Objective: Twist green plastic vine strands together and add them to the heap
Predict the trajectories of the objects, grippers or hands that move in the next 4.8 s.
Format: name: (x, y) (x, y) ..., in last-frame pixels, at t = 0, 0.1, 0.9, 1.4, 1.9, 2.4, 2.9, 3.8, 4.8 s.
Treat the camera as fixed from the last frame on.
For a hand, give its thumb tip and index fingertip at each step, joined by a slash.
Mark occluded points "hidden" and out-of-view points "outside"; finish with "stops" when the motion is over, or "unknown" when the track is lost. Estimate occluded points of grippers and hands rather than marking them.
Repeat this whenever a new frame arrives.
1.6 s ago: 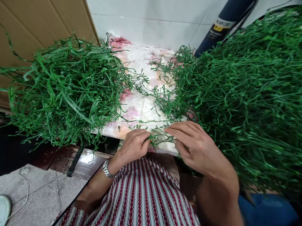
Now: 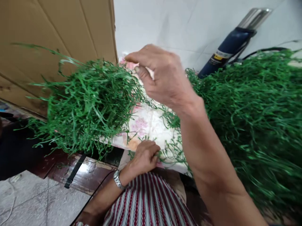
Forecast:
bunch of green plastic vine sprigs: (158, 151) (159, 150) (156, 143) (169, 140) (171, 147) (170, 144) (172, 151) (171, 158) (173, 156)
left hand: (157, 154)/(159, 155) (159, 150)/(158, 154) (154, 132)/(156, 131) (162, 141)/(165, 129) (165, 145)/(168, 145) (153, 147)/(156, 144) (167, 145)/(169, 148) (168, 151)/(171, 150) (170, 153)/(172, 155)
right hand: (143, 69)/(127, 64) (168, 87)/(153, 83) (180, 148)/(177, 144) (184, 143)/(181, 140) (179, 148)/(176, 141) (187, 144)/(184, 143) (180, 148)/(177, 142) (179, 154)/(175, 152) (177, 156)/(173, 157)

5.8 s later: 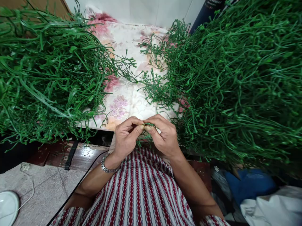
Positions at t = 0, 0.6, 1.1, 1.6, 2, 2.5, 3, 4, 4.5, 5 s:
bunch of green plastic vine sprigs: (144, 132) (142, 135) (139, 139) (139, 148) (136, 145) (142, 139) (141, 145) (143, 139) (144, 134) (141, 141)
left hand: (144, 126)/(143, 127) (144, 125)/(142, 126) (142, 128)/(138, 130) (147, 137)/(143, 145) (137, 126)/(139, 131) (140, 128)/(140, 127) (142, 137)/(135, 146) (143, 125)/(139, 133) (142, 122)/(140, 131) (140, 122)/(140, 128)
right hand: (146, 126)/(142, 123) (149, 123)/(148, 125) (148, 125)/(147, 127) (144, 142)/(151, 146) (159, 130)/(152, 136) (141, 133)/(140, 128) (145, 139)/(150, 146) (146, 128)/(146, 136) (148, 126)/(144, 127) (142, 131)/(144, 140)

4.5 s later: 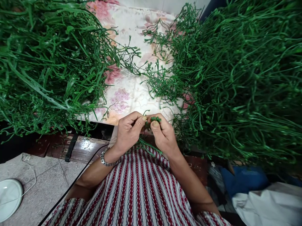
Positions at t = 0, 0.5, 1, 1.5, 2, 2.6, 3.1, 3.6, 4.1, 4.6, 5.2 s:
bunch of green plastic vine sprigs: (148, 130) (144, 137) (146, 130) (149, 129) (149, 128) (148, 129) (147, 134) (143, 149) (132, 168) (145, 129) (144, 126)
left hand: (146, 117)/(143, 126) (144, 117)/(144, 123) (143, 110)/(143, 117) (149, 118)/(152, 116) (143, 127)/(147, 127) (143, 126)/(144, 128) (147, 136)/(138, 140) (141, 151)/(137, 155) (133, 156)/(129, 162) (145, 124)/(138, 131) (144, 115)/(140, 123)
right hand: (153, 122)/(148, 123) (146, 126)/(147, 136) (158, 120)/(153, 124) (145, 130)/(145, 129) (145, 129)/(149, 130) (145, 128)/(144, 125) (146, 134)/(148, 137) (148, 146)/(150, 153) (162, 130)/(161, 143) (139, 132)/(144, 131) (136, 131)/(140, 125)

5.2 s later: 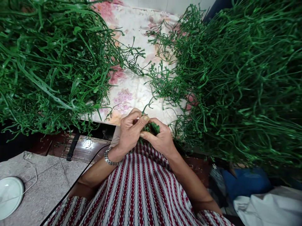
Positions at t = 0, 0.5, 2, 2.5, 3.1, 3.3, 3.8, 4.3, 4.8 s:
bunch of green plastic vine sprigs: (148, 127) (147, 126) (144, 122) (151, 122) (149, 112) (154, 112) (147, 113) (143, 109) (147, 118)
left hand: (149, 116)/(143, 124) (149, 111)/(144, 119) (140, 88)/(142, 96) (148, 119)/(147, 118) (144, 114)/(142, 114) (149, 116)/(147, 117) (145, 111)/(140, 112) (143, 111)/(141, 114) (147, 118)/(145, 117)
right hand: (139, 132)/(143, 126) (145, 127)/(146, 131) (151, 126)/(151, 124) (161, 122)/(160, 120) (179, 120)/(180, 110) (168, 127)/(167, 123) (159, 116)/(154, 111) (173, 117)/(170, 115) (147, 123)/(146, 116)

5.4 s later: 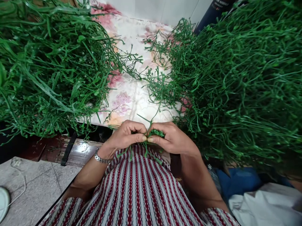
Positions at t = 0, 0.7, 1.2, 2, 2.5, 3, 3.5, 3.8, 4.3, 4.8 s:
bunch of green plastic vine sprigs: (148, 134) (141, 130) (141, 124) (144, 124) (142, 127) (146, 130) (146, 129) (145, 130) (147, 137) (147, 141)
left hand: (149, 137)/(140, 141) (142, 127)/(139, 130) (143, 122)/(140, 126) (144, 120)/(139, 123) (143, 117)/(138, 120) (145, 122)/(142, 124) (148, 126)/(143, 130) (146, 128)/(135, 135) (145, 137)/(135, 145) (143, 141)/(139, 150)
right hand: (147, 138)/(151, 139) (174, 124)/(169, 128) (186, 120)/(182, 122) (143, 128)/(143, 129) (145, 128)/(142, 129) (149, 129)/(146, 131) (149, 130)/(148, 132) (148, 132)/(147, 132) (144, 146)/(147, 147) (148, 149)/(149, 151)

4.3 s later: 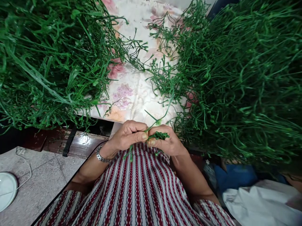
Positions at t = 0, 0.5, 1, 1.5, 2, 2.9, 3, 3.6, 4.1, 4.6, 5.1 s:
bunch of green plastic vine sprigs: (150, 134) (150, 138) (148, 138) (145, 120) (145, 119) (142, 120) (141, 121) (142, 119) (144, 123) (148, 132) (139, 123)
left hand: (148, 134)/(137, 141) (146, 138)/(141, 146) (143, 138)/(139, 147) (144, 121)/(137, 126) (145, 124)/(134, 126) (142, 113)/(135, 123) (141, 111)/(137, 122) (143, 114)/(140, 121) (141, 120)/(137, 127) (143, 133)/(140, 139) (136, 120)/(131, 125)
right hand: (147, 143)/(150, 144) (151, 147)/(152, 148) (152, 149)/(152, 150) (146, 125)/(147, 125) (147, 120)/(145, 122) (147, 121)/(145, 116) (148, 120)/(145, 115) (141, 121)/(141, 112) (148, 122)/(144, 122) (148, 138)/(147, 139) (161, 134)/(157, 135)

